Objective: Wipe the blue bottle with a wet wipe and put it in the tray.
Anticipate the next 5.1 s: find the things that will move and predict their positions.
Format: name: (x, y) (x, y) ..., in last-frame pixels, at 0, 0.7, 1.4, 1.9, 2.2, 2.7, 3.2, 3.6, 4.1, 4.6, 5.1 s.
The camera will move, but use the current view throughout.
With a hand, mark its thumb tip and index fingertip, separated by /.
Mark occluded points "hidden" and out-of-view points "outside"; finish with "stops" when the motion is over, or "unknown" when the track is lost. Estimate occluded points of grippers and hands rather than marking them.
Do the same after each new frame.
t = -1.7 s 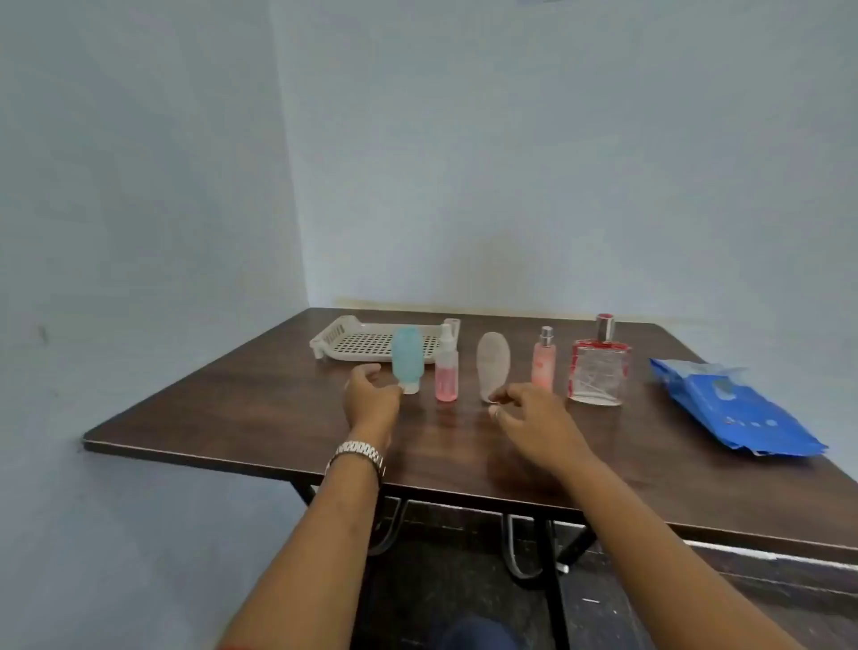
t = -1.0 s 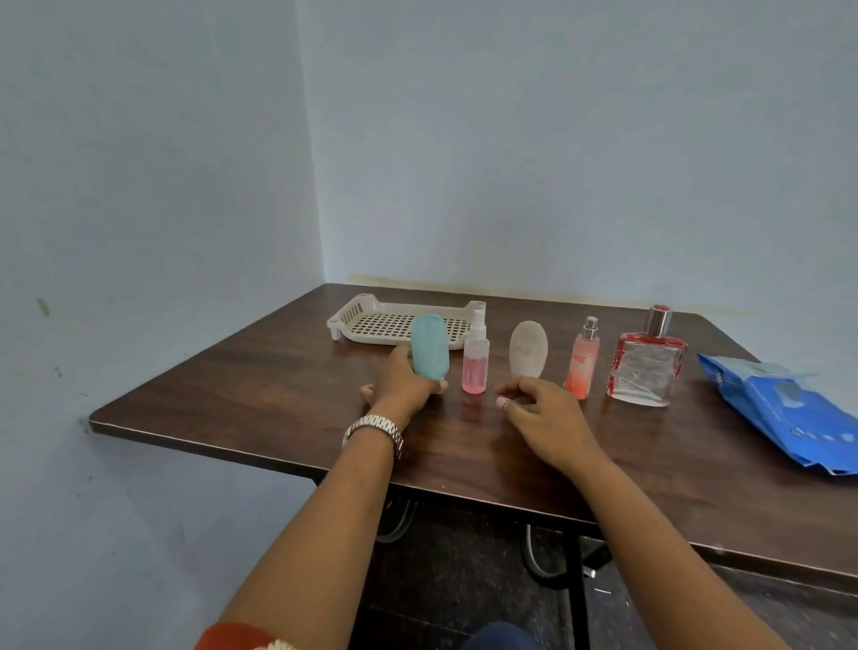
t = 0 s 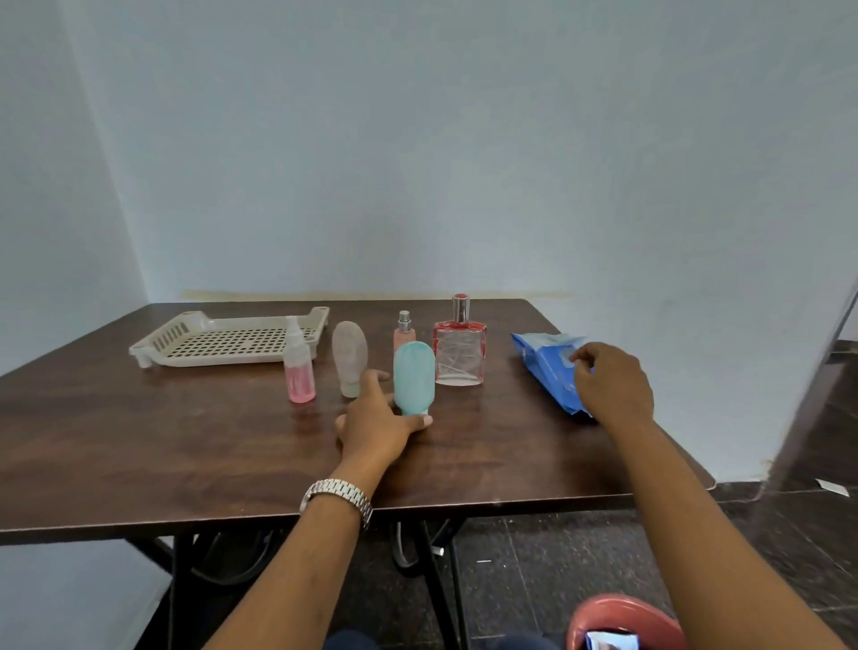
white wet wipe: hidden hidden (576, 357) (558, 355) (514, 353) (479, 384) (454, 405) (454, 411) (451, 418) stops
left hand: (431, 415)/(389, 375) (430, 411)/(384, 369) (428, 409)/(384, 367) (428, 409)/(382, 365) (433, 406)/(389, 368) (440, 414)/(398, 370) (445, 405)/(418, 371) (444, 415)/(421, 382) stops
right hand: (589, 360)/(575, 355) (574, 354)/(566, 358) (591, 371)/(569, 351) (563, 329)/(550, 339) (508, 349)/(507, 355) (472, 378)/(464, 362) (451, 388)/(452, 377) (443, 395)/(445, 384) stops

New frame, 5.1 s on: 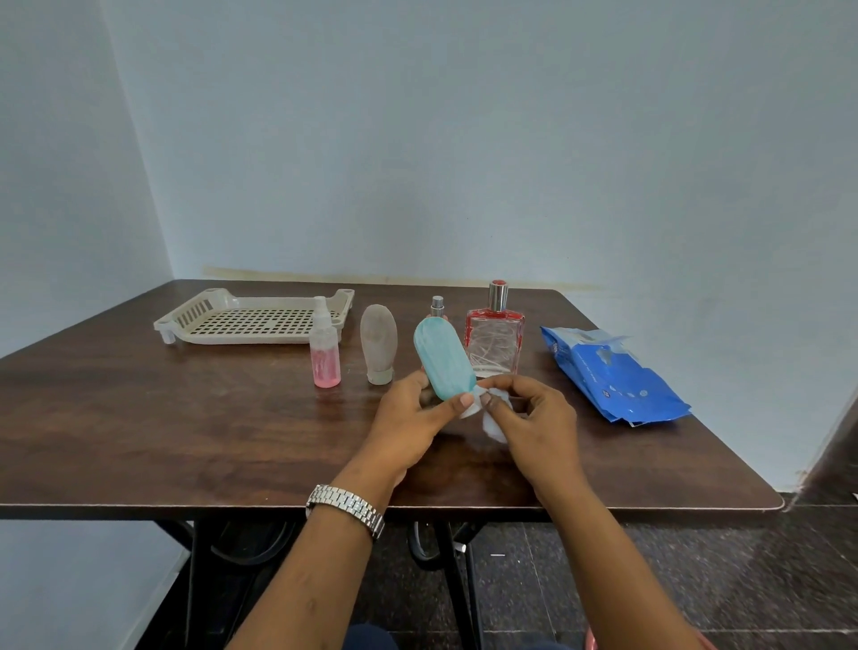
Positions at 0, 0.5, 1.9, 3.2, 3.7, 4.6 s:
light blue squeeze bottle: (446, 362) (439, 361) (452, 366) (457, 369) (459, 372) (444, 383)
left hand: (470, 399)/(460, 376) (464, 394)/(451, 372) (484, 409)/(461, 376) (489, 412)/(458, 369) (470, 402)/(463, 377) (458, 426)/(469, 391)
right hand: (482, 393)/(482, 379) (480, 391)/(481, 379) (481, 398)/(479, 387) (483, 393)/(482, 384) (486, 393)/(486, 383) (476, 419)/(473, 402)

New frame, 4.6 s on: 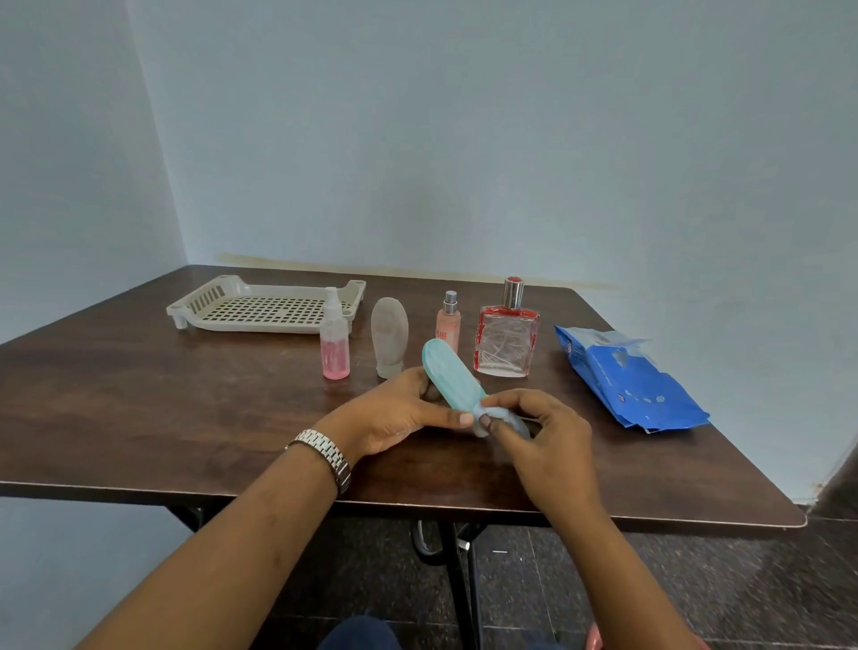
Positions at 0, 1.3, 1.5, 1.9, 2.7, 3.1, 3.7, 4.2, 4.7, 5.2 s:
light blue squeeze bottle: (454, 381) (454, 388) (450, 388) (453, 391) (457, 393) stops
white wet wipe: (504, 422) (503, 412) (495, 410) (495, 414) (494, 390) (492, 383) (499, 400) (498, 389) (497, 381) (495, 369)
right hand: (486, 418)/(484, 402) (488, 407)/(481, 395) (481, 407)/(474, 392) (484, 409)/(478, 395) (480, 379)/(475, 369) (480, 372)/(472, 361) (488, 386)/(481, 378) (489, 377)/(488, 368) (482, 373)/(472, 361) (475, 356)/(468, 348)

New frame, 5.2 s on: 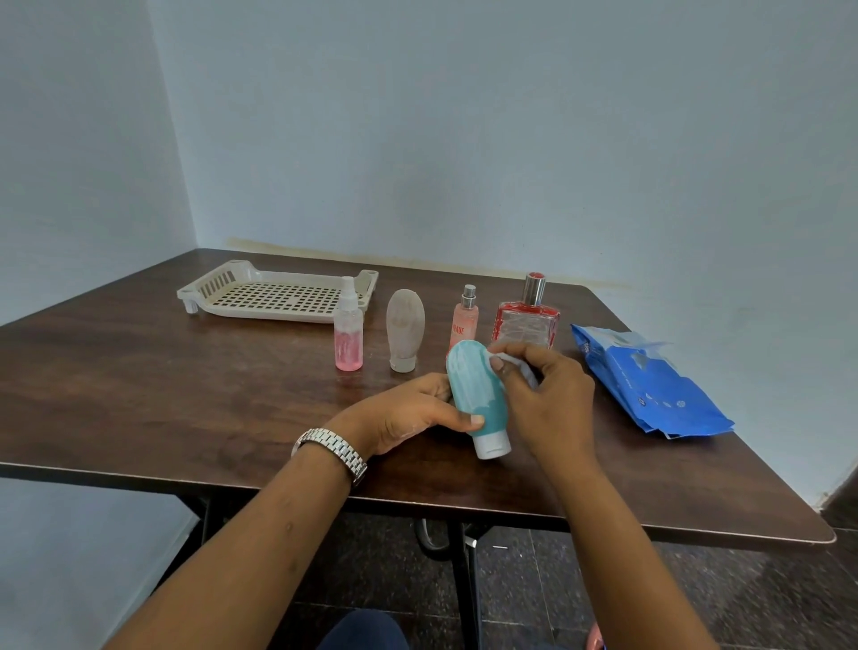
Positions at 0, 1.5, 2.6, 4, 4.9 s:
light blue squeeze bottle: (477, 394) (474, 391) (478, 392) (467, 376) (478, 393)
white wet wipe: (516, 369) (498, 386) (500, 382) hidden (476, 387)
left hand: (481, 424)/(504, 403) (481, 416)/(502, 403) (490, 421)/(505, 408) (484, 432)/(489, 412) (493, 438)/(494, 412)
right hand: (495, 355)/(489, 346) (499, 388)/(488, 367) (502, 383)/(490, 367) (477, 412)/(448, 405) (480, 385)/(454, 376)

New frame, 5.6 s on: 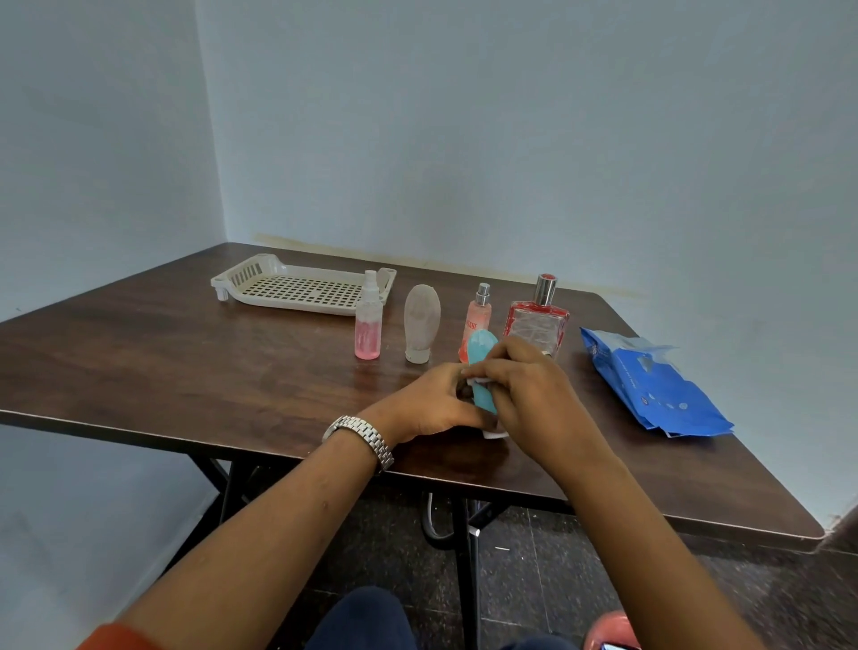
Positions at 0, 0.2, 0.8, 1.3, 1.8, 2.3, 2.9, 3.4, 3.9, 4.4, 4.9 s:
light blue squeeze bottle: (484, 379) (485, 382) (488, 381) (488, 381) (483, 382) (486, 380) (483, 382) (480, 366) (465, 352) (455, 354) (456, 356)
white wet wipe: (480, 381) (476, 341) (509, 346) (518, 340) (488, 374) (515, 337) (514, 395) (521, 432) (516, 410) (502, 403) (515, 401)
left hand: (498, 426)/(503, 400) (502, 426)/(506, 395) (501, 427)/(505, 393) (500, 424)/(504, 395) (496, 427)/(505, 395) (498, 426)/(506, 395) (494, 426)/(508, 392) (490, 410)/(502, 379) (483, 394)/(489, 365) (498, 396)/(482, 364) (489, 411)/(486, 373)
right hand: (486, 384)/(463, 369) (478, 341)/(460, 324) (504, 338)/(493, 330) (524, 330)/(515, 321) (510, 381)/(486, 363) (521, 336)/(504, 323) (515, 391)/(502, 376) (512, 426)/(504, 416) (484, 403)/(493, 375) (486, 397)/(488, 385) (479, 397)/(493, 370)

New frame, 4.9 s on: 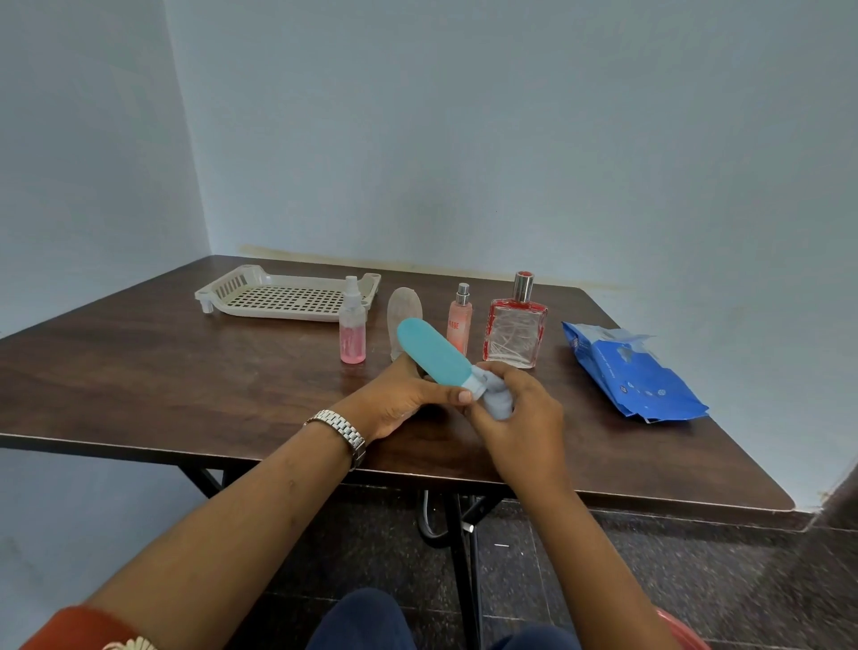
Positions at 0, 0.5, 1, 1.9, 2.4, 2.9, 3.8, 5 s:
light blue squeeze bottle: (437, 355) (447, 357) (442, 356) (428, 348) (439, 357) (470, 338) (439, 368) (428, 372)
white wet wipe: (495, 395) (495, 394) (490, 403) (474, 409) (488, 394) (518, 375) (492, 399) (479, 401)
left hand: (471, 406)/(467, 370) (479, 420)/(472, 359) (477, 410)/(477, 369) (464, 392)/(462, 353) (467, 411)/(471, 365) (473, 382)/(428, 310) (388, 303)/(451, 318) (367, 302)/(452, 319)
right hand: (460, 393)/(472, 366) (460, 413)/(466, 386) (449, 406)/(444, 387) (470, 401)/(459, 389) (471, 405)/(463, 377) (475, 378)/(498, 365) (449, 394)/(483, 381) (462, 395)/(452, 382)

